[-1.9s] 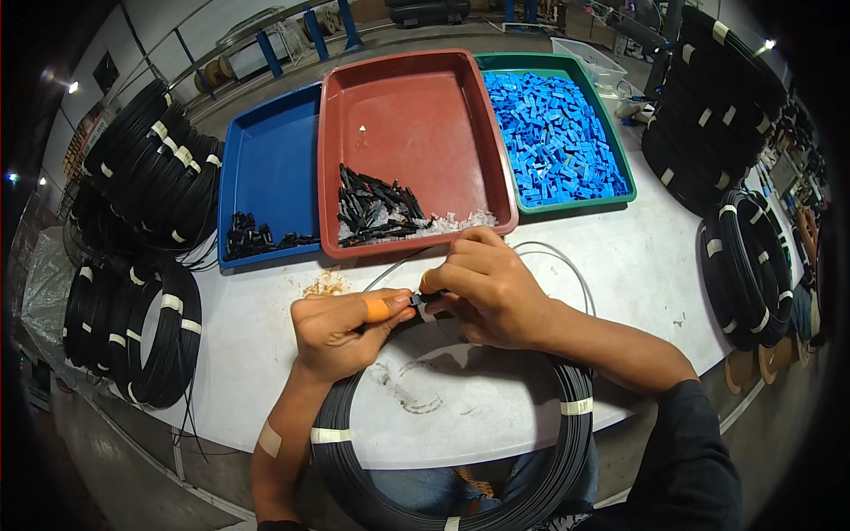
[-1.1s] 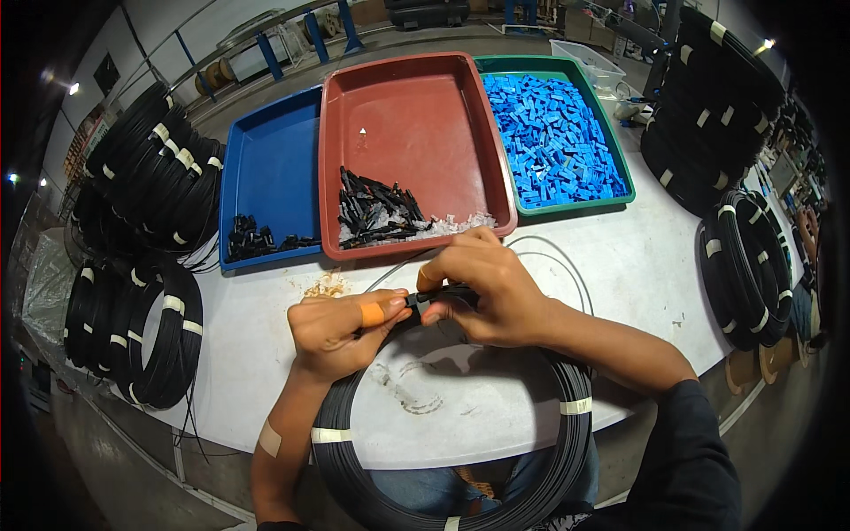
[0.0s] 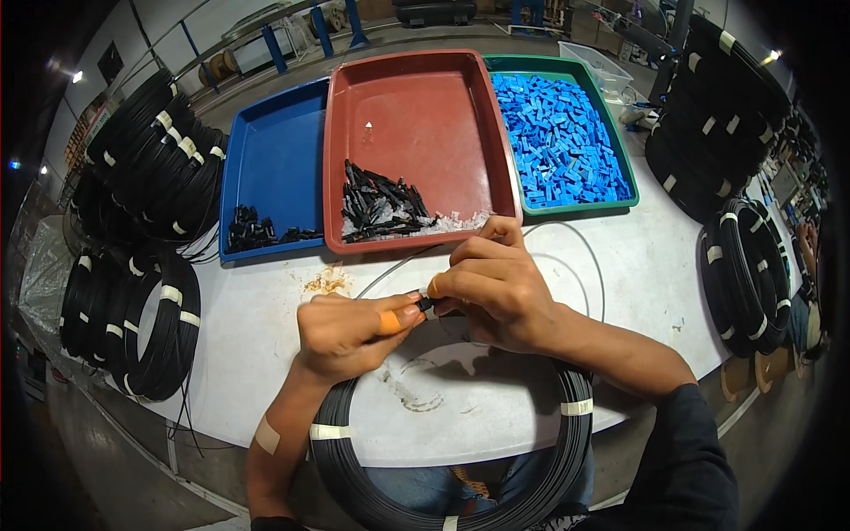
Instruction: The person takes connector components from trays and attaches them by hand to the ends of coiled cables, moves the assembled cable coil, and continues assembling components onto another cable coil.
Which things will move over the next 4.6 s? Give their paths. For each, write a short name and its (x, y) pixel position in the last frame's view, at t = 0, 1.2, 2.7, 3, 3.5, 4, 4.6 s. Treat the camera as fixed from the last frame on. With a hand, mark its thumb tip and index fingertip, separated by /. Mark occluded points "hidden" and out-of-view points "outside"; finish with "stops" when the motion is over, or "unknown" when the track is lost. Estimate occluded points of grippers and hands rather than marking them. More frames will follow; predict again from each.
left hand: (413, 319)/(406, 313) (397, 324)/(406, 322) (412, 323)/(409, 321) (409, 316)/(405, 317) (410, 320)/(406, 322) (406, 317)/(403, 316) (412, 324)/(409, 327)

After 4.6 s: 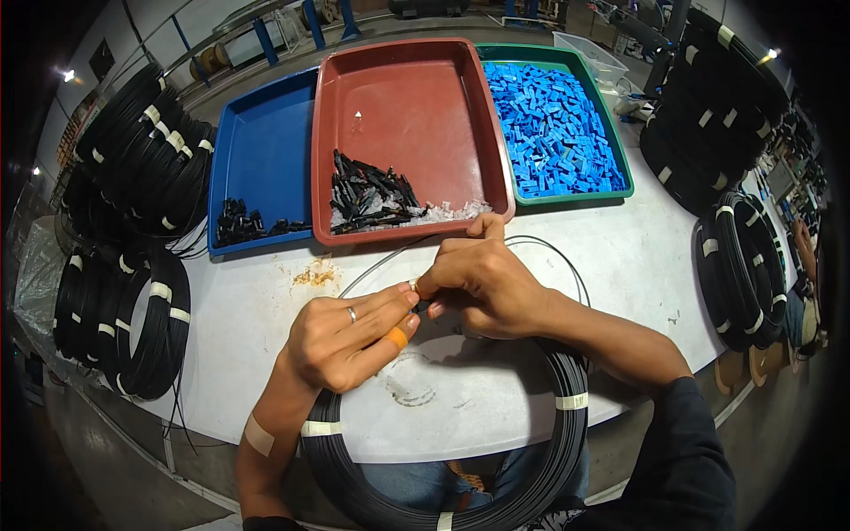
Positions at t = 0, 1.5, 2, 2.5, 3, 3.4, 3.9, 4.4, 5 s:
blue-tipped cable connector: (420, 304) (413, 296) (416, 297) (415, 293) (418, 289) (416, 287) (414, 291) (450, 286) (440, 253)
left hand: (404, 316)/(401, 319) (396, 306)/(394, 307) (397, 304)/(400, 310) (405, 306)/(398, 302) (404, 303)/(399, 299) (396, 299)/(401, 302) (378, 324)/(346, 250) (365, 524)/(319, 470) (355, 494)/(371, 460)
right hand: (436, 308)/(424, 298) (431, 296)/(424, 286) (438, 298)/(426, 287) (436, 296)/(427, 285) (436, 296)/(433, 283) (431, 296)/(431, 285) (431, 291)/(422, 266) (470, 325)/(441, 245) (464, 293)/(436, 234)

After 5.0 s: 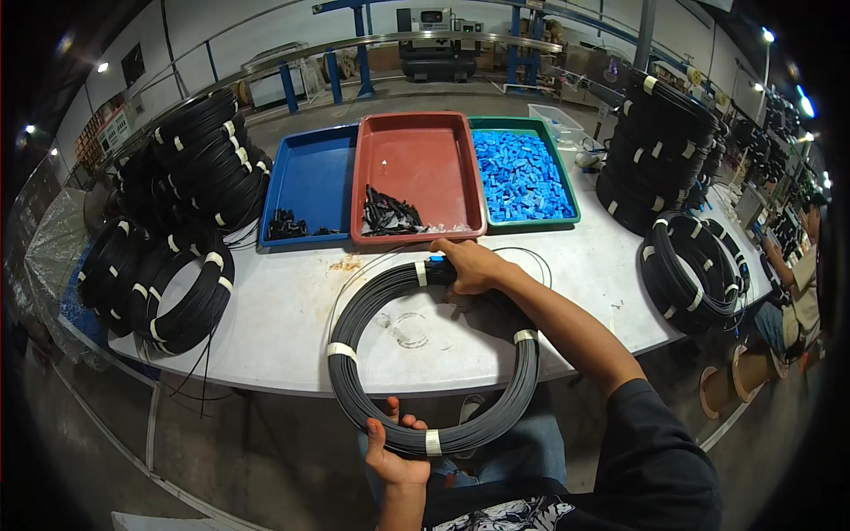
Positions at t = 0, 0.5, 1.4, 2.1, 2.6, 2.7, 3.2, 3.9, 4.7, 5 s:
black cable coil with tape bands: (433, 357) (437, 375) (476, 398) (464, 372) (464, 369) (466, 369) (465, 366) (463, 370) (458, 350) (454, 340)
blue-tipped cable connector: (436, 259) (441, 276) hidden (577, 345) (579, 280) (573, 277) (549, 249) stops
left hand: (359, 421)/(374, 401) (369, 435)/(366, 416) (455, 495)/(468, 498) (469, 450)/(504, 452) (475, 442)/(521, 433) (480, 444)/(524, 431) (501, 465)/(545, 446) (475, 469)/(455, 419) (286, 236)/(291, 228) (304, 229)/(310, 221)
right hand: (451, 288)/(434, 246) (469, 295)/(454, 279) (483, 296)/(501, 255) (602, 339)/(576, 305) (578, 287)/(598, 261) (577, 285)/(591, 259) (560, 223)/(559, 216) (445, 231)/(447, 233) (431, 271)/(419, 264) (427, 270)/(419, 263)

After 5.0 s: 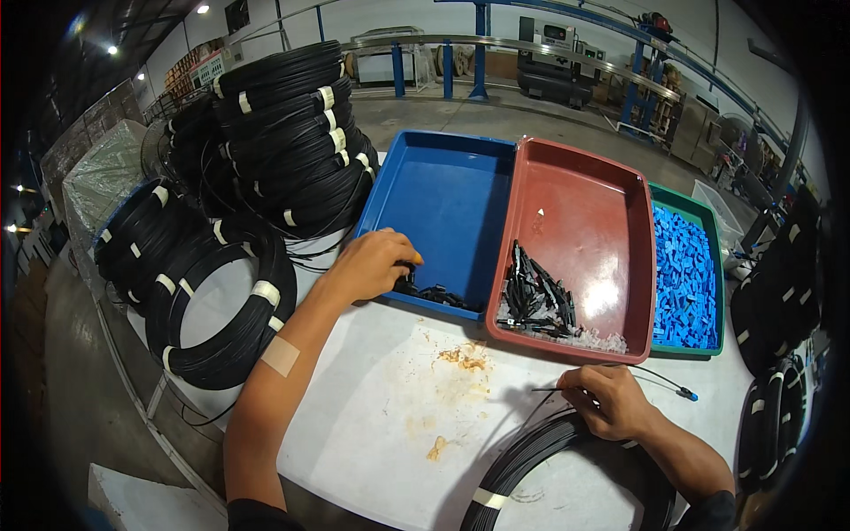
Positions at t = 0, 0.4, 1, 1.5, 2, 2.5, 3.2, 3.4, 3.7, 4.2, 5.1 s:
small black connector boot: hidden hidden hidden (438, 259) (566, 339) (583, 360) (586, 374) (596, 381) (598, 388) (600, 399) hidden
left hand: (405, 271)/(415, 262) (407, 277)/(407, 272) (430, 292)/(443, 283) (445, 269)/(449, 264) (571, 345)/(571, 328) (582, 372)/(583, 353) (583, 380)/(586, 365) (591, 389)/(596, 373) (580, 390)/(584, 380) (586, 402)/(588, 397) (517, 326)/(526, 320)
right hand: (567, 397)/(562, 387) (566, 400)/(561, 388) (566, 403)/(560, 391) (571, 392)/(568, 382) (610, 368)/(603, 360) (626, 372)/(629, 371) (620, 382)/(623, 378) (612, 388)/(617, 382) (605, 398)/(609, 385) (603, 408)/(604, 398) (605, 407)/(603, 398)

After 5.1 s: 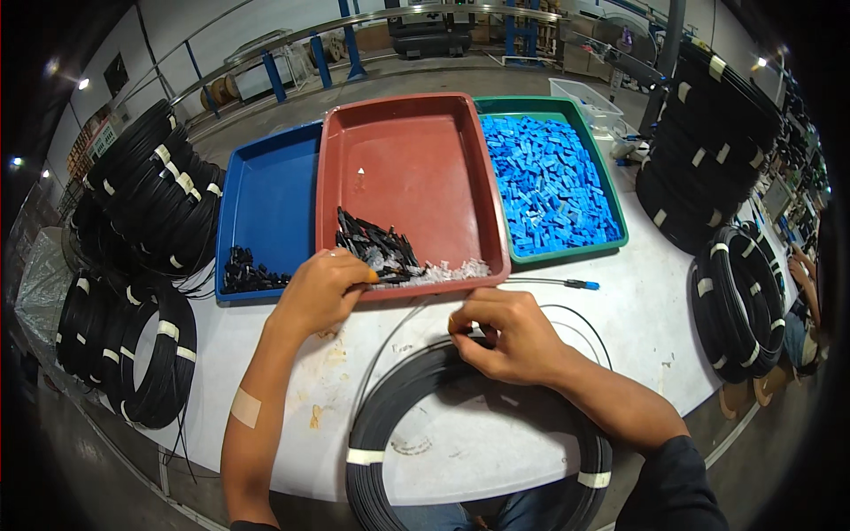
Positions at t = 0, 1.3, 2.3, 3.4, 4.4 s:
black connector body: hidden (395, 258) (417, 319) (448, 332) (423, 328)
left hand: (361, 285)/(367, 277) (403, 270)/(408, 256) (424, 327)/(414, 291) (436, 346)/(439, 344) (437, 336)/(422, 298)
right hand: (463, 341)/(459, 332) (465, 350)/(459, 340) (470, 320)/(464, 310) (466, 331)/(461, 325) (462, 331)/(457, 319)

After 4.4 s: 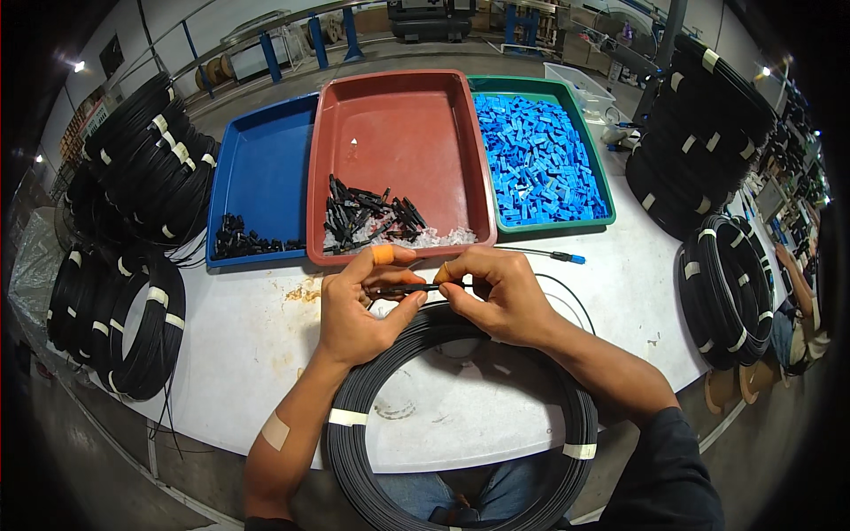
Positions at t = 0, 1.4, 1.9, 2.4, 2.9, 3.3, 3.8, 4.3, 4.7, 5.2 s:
black connector body: (409, 288) (427, 300) (432, 304) (433, 299) (433, 303) (434, 305) (425, 310) (404, 293) (406, 302) (413, 306)
left hand: (423, 297)/(409, 258) (430, 309)/(411, 286) (433, 313)/(426, 300) (430, 309)/(422, 303) (432, 314)/(419, 310) (433, 313)/(429, 304) (421, 321)/(420, 301) (403, 303)/(396, 268) (408, 309)/(400, 272) (366, 267)/(366, 233)
right hand: (448, 292)/(443, 281) (464, 310)/(455, 301) (448, 309)/(444, 296) (457, 294)/(448, 287) (448, 303)/(447, 294) (460, 304)/(448, 294) (442, 311)/(444, 292) (446, 301)/(435, 283) (464, 310)/(422, 292) (440, 310)/(430, 293)

